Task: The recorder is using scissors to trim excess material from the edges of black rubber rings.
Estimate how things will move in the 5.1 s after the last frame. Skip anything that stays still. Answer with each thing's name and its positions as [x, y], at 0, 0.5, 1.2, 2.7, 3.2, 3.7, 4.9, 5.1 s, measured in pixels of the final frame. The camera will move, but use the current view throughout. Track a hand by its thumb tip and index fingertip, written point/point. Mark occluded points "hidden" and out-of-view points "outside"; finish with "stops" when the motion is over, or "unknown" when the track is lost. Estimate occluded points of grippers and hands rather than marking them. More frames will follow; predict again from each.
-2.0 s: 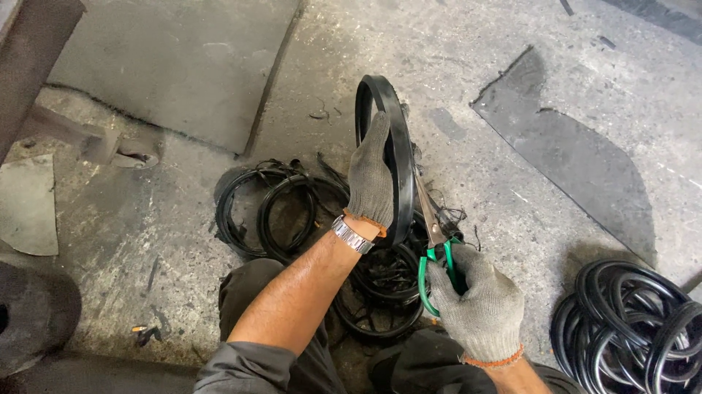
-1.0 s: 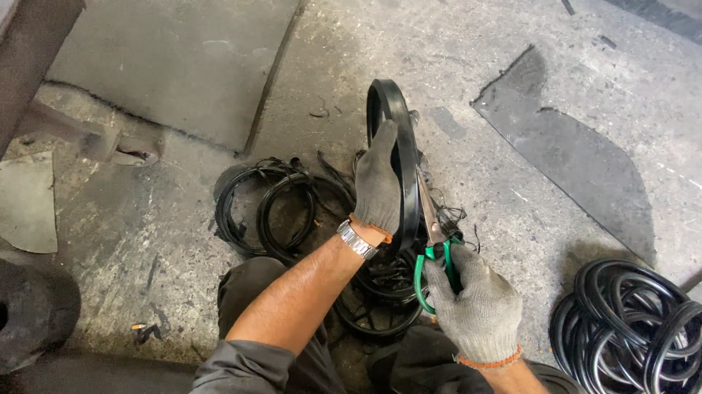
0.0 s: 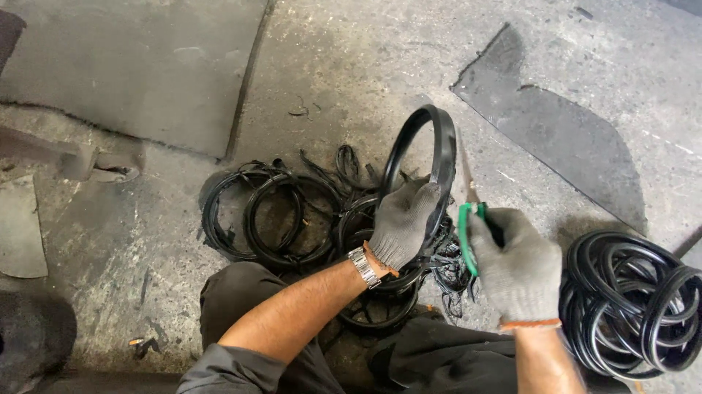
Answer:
green-handled scissors: [472, 201] [471, 208] [412, 225] [492, 192] [473, 183] [522, 179] [670, 244] outside
black rubber ring: [419, 186] [413, 180] [351, 156] [410, 184] [408, 183] [437, 185] [547, 241] [691, 306]
left hand: [436, 189]/[442, 188] [408, 160]/[421, 153] [329, 110]/[372, 110] [398, 150]/[417, 178] [352, 182]/[388, 193] [353, 190]/[387, 201] [385, 186]/[376, 180] [392, 199]/[396, 182]
right hand: [474, 222]/[483, 219] [469, 228]/[484, 225] [411, 256]/[434, 240] [475, 205]/[497, 211] [469, 187]/[462, 189] [520, 191]/[491, 182] [629, 253]/[672, 264] outside

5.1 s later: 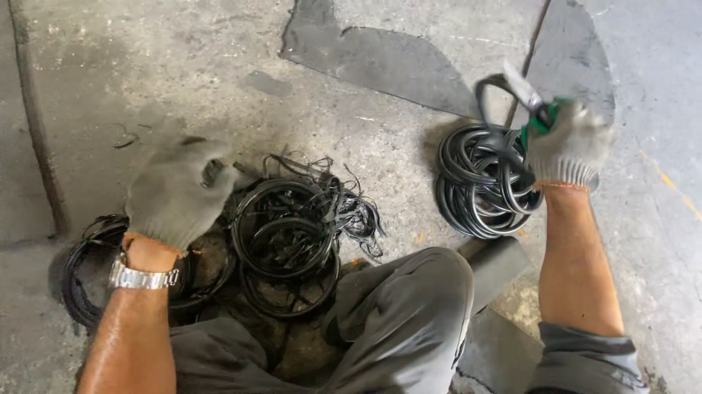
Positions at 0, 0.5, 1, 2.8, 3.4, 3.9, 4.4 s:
green-handled scissors: [537, 108] [395, 159] [325, 125] hidden [405, 93] [417, 98] [385, 106]
black rubber ring: [508, 129] [575, 96] stops
black rubber ring: [283, 228] [283, 228] [283, 228] [283, 228] [283, 228] [319, 217] [313, 160]
left hand: [229, 163]/[226, 144] [304, 179]/[292, 180] [318, 168]/[319, 176] [235, 154]/[207, 160] [307, 260]/[296, 261] [358, 260]/[340, 253] [252, 161]/[238, 149]
right hand: [534, 117]/[558, 109] [388, 179]/[410, 162] [323, 152]/[343, 139] unknown

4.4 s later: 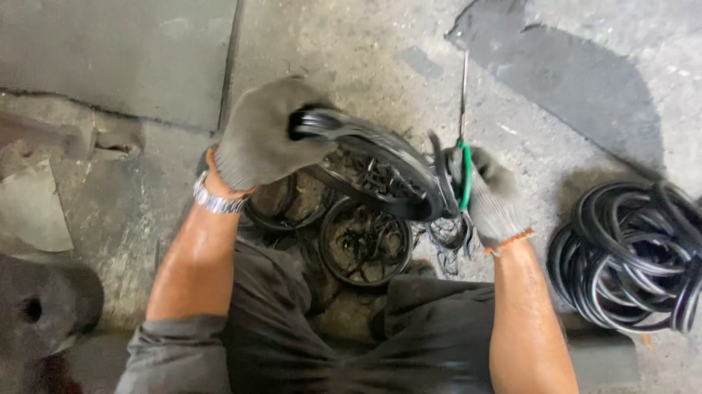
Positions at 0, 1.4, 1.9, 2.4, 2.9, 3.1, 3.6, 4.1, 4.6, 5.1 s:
green-handled scissors: [462, 144] [478, 175] [655, 193] [476, 188] [479, 163] [495, 159] [423, 184] [430, 201] [511, 172] [471, 168]
black rubber ring: [371, 164] [401, 187] [362, 157] [264, 70] [335, 91] [396, 95] [374, 187] [362, 180] [340, 150] [304, 118]
left hand: [333, 146]/[328, 134] [389, 205]/[378, 181] [315, 127]/[324, 116] [158, 53]/[184, 65] [175, 83]/[227, 97] [202, 93]/[264, 109] [383, 153]/[372, 95] [330, 163]/[350, 145] [288, 116]/[283, 93] [236, 88]/[227, 73]
right hand: [456, 154]/[447, 157] [475, 165]/[469, 171] [639, 184]/[629, 196] [466, 200]/[485, 212] [456, 163]/[453, 163] [466, 173]/[466, 177] [401, 185]/[429, 185] [401, 219]/[418, 210] [492, 184]/[512, 190] [451, 186]/[464, 182]

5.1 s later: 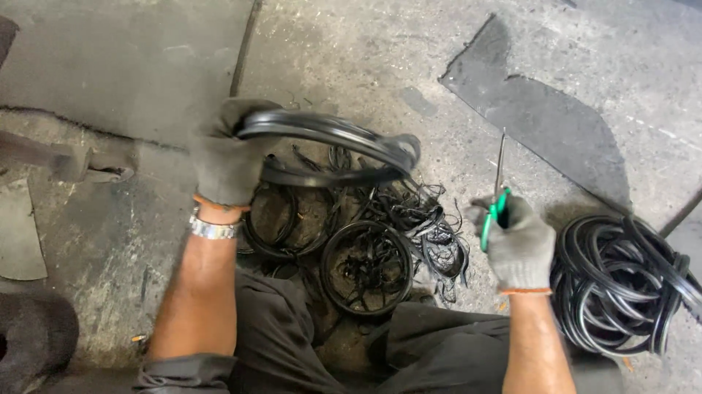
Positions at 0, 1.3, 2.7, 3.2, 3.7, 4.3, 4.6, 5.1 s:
green-handled scissors: [496, 199] [609, 207] [519, 199] [504, 202] [541, 202] [623, 214] [600, 202] [609, 204]
black rubber ring: [327, 148] [363, 182] [418, 208] [417, 218] [432, 191] [483, 219] stops
left hand: [277, 121]/[270, 107] [326, 161]/[321, 141] [379, 191]/[376, 183] [427, 215]/[404, 225] [425, 225]/[431, 224] [281, 92]/[287, 106] [385, 166]/[380, 167] [399, 278]/[411, 271]
right hand: [477, 216]/[487, 213] [578, 205]/[595, 224] [494, 221]/[512, 202] [479, 231]/[480, 216] [507, 227]/[504, 210] [590, 242]/[587, 223] [576, 233]/[562, 217] [578, 237]/[575, 214]

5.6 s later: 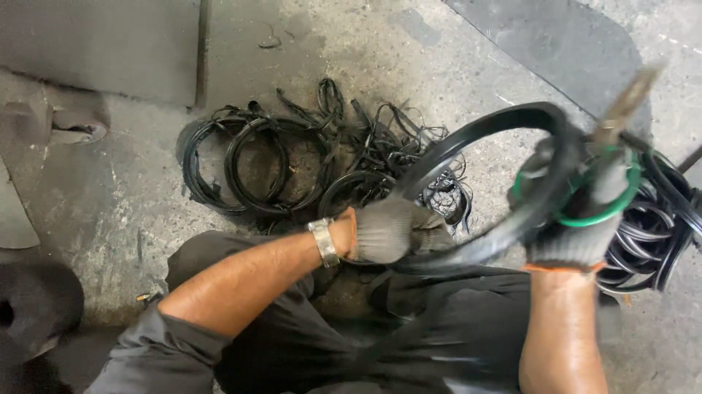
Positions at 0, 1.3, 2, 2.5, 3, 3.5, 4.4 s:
green-handled scissors: [603, 140] [677, 202] [626, 146] [515, 166] [598, 145] [670, 180] [484, 180]
black rubber ring: [483, 188] [543, 154] [500, 190] [440, 208] [490, 187] [527, 203] [423, 178]
left hand: [415, 244]/[437, 238] [257, 40]/[238, 59] [452, 317]/[487, 283] [467, 291]/[441, 267] [429, 261]/[455, 263] [307, 94]/[303, 106] [432, 187]/[436, 198]
right hand: [615, 172]/[557, 136] [588, 205]/[578, 193] [605, 187]/[554, 178] [501, 195]/[500, 181] [586, 186]/[571, 175] [579, 193]/[565, 170] [452, 204]/[465, 203]

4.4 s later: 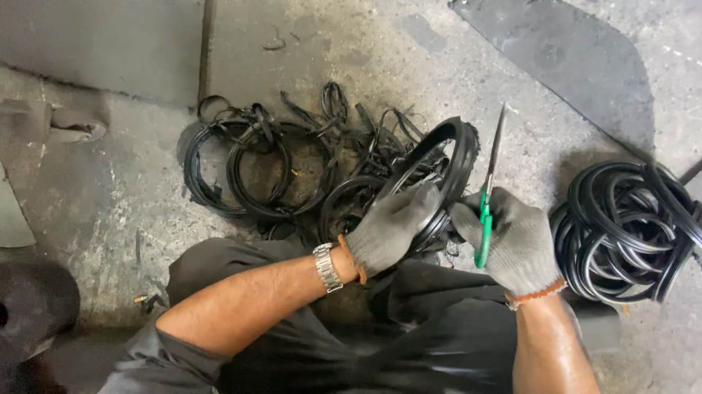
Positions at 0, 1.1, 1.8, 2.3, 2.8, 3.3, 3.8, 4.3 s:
green-handled scissors: [487, 192] [651, 193] [568, 166] [586, 137] [565, 157] [530, 151] [567, 166] [622, 137]
black rubber ring: [426, 188] [363, 126] [361, 140] [406, 167] [400, 182] [409, 170] [426, 188] [410, 190]
left hand: [435, 198]/[438, 208] [296, 79]/[318, 111] [282, 95]/[301, 126] [358, 151]/[361, 172] [360, 164]/[354, 181] [370, 172]/[366, 182] [398, 210]/[389, 219] [424, 198]/[408, 205]
right hand: [455, 216]/[468, 215] [623, 198]/[643, 218] [538, 175]/[547, 179] [529, 156]/[547, 141] [510, 165]/[517, 161] [500, 155]/[530, 155] [498, 204]/[499, 198] [577, 156]/[589, 159]

